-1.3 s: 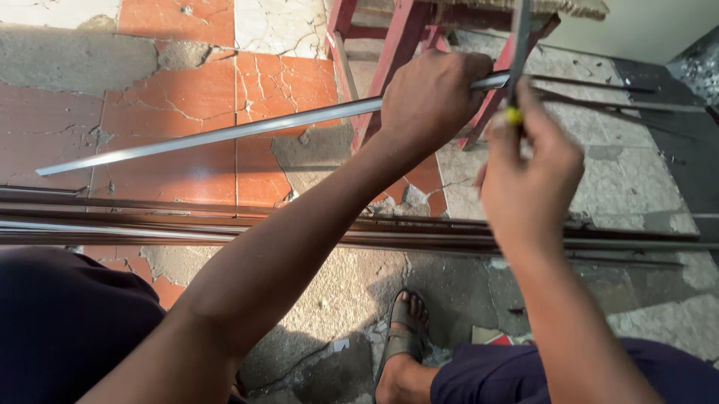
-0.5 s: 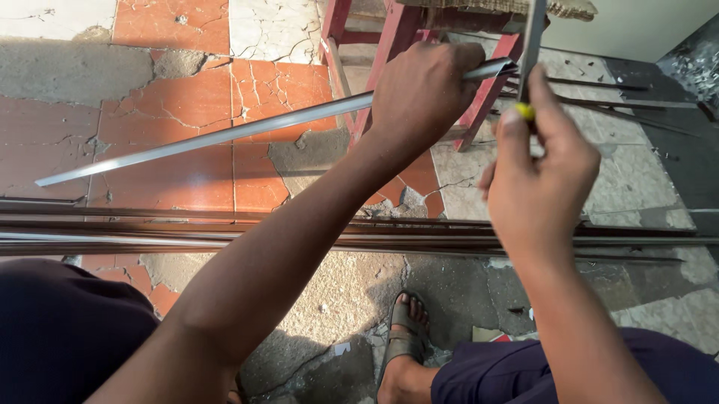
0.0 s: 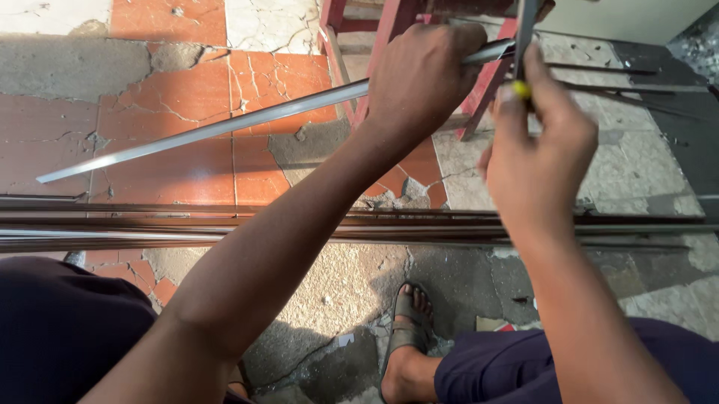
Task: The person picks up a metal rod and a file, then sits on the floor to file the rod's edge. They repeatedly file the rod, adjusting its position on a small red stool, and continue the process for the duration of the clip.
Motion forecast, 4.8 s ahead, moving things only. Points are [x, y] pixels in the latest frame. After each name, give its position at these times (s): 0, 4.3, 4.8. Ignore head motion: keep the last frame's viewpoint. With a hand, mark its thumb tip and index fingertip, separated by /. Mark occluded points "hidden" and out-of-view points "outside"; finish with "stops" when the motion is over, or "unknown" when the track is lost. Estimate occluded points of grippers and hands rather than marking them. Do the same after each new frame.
file with yellow and black handle: [524, 43] [357, 134] [356, 130]
right hand: [506, 108]/[524, 54] [355, 141]/[358, 138] [361, 146]/[355, 116]

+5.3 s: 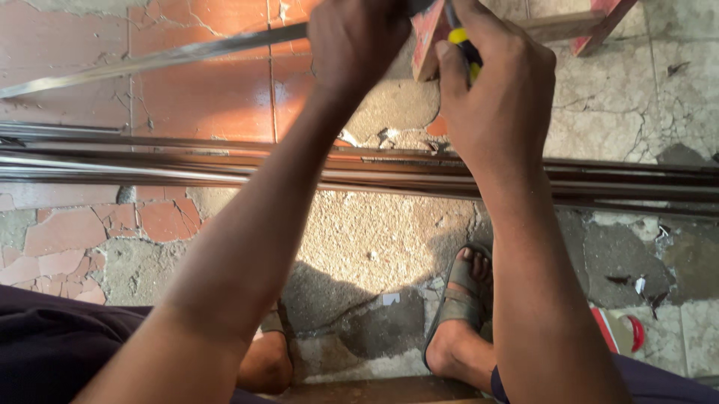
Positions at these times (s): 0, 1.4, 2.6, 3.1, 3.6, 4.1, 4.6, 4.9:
long silver metal rod: [208, 49] [182, 54] [260, 67] [293, 75] [276, 80] [256, 85] [219, 61] [209, 71]
file with yellow and black handle: [452, 13] outside outside outside outside outside outside outside
left hand: [395, 0]/[388, 11] outside/[382, 4] [449, 39]/[439, 4] [138, 94]/[146, 119] outside [240, 99]/[240, 96] [328, 47]/[318, 49] [347, 70]/[347, 52]
right hand: [448, 48]/outside [433, 56]/outside [451, 28]/[467, 28] [511, 48]/[517, 33] [525, 35]/[524, 36] [495, 19]/[509, 17] [477, 11]/[495, 14] [435, 46]/[461, 37]

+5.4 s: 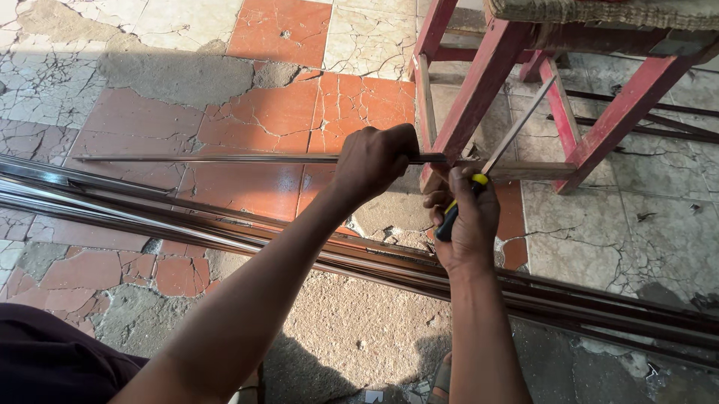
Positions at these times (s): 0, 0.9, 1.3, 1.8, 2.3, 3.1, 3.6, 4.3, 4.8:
long silver metal rod: [264, 158] [269, 160] [251, 141] [228, 143] [238, 156] [258, 144] [256, 138] [228, 153] [298, 58]
file with yellow and black handle: [498, 154] [499, 141] [453, 128] [419, 144] [419, 141] [410, 141] [404, 125] [483, 118] outside
left hand: [404, 155]/[411, 150] [414, 162]/[408, 164] [409, 122]/[406, 123] [406, 118]/[398, 118] [403, 129]/[391, 134] [394, 121]/[382, 127] [391, 113]/[381, 115] [392, 154]/[387, 153] [483, 187]/[469, 183]
right hand: [453, 173]/[460, 174] [445, 171]/[457, 171] [458, 180]/[468, 140] [434, 187]/[435, 152] [423, 196]/[425, 162] [415, 182]/[417, 143] [414, 176]/[417, 141] [473, 157]/[489, 124] [479, 53]/[532, 4]

